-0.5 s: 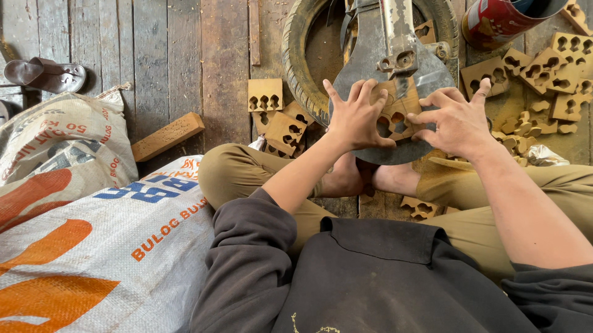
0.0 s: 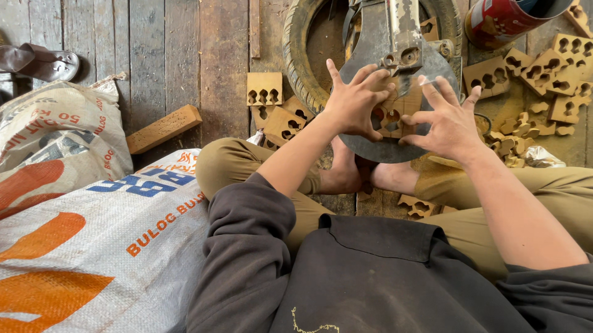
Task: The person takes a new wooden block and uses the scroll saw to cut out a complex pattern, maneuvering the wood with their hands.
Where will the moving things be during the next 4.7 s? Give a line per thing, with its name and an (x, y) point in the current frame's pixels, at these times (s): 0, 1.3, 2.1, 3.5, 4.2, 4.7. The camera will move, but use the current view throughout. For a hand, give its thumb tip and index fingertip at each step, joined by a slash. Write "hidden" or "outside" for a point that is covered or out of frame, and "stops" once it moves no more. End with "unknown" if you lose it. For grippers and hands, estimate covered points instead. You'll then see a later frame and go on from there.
left hand: (382, 141)/(391, 90) (368, 134)/(400, 86) (368, 131)/(399, 88) (374, 137)/(395, 87) (364, 121)/(379, 98) (373, 131)/(379, 103)
right hand: (404, 142)/(407, 128) (384, 143)/(398, 127) (382, 141)/(399, 125) (388, 140)/(399, 123) (388, 146)/(405, 111) (387, 141)/(407, 98)

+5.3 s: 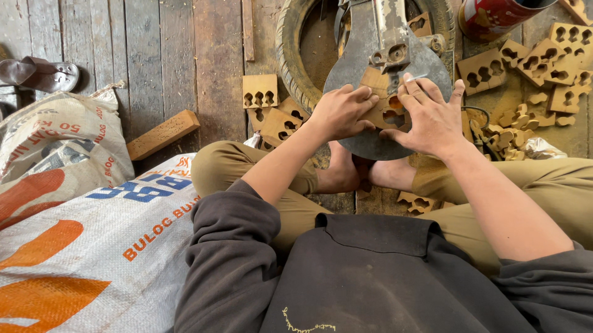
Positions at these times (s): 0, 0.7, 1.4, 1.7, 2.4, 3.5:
left hand: (374, 128)/(374, 99) (373, 127)/(374, 99) (372, 124)/(373, 98) (371, 123)/(373, 97) (372, 123)/(374, 92) (375, 105)/(371, 104)
right hand: (382, 131)/(401, 90) (381, 130)/(402, 92) (377, 129)/(402, 96) (378, 127)/(402, 96) (385, 130)/(403, 90) (385, 132)/(402, 106)

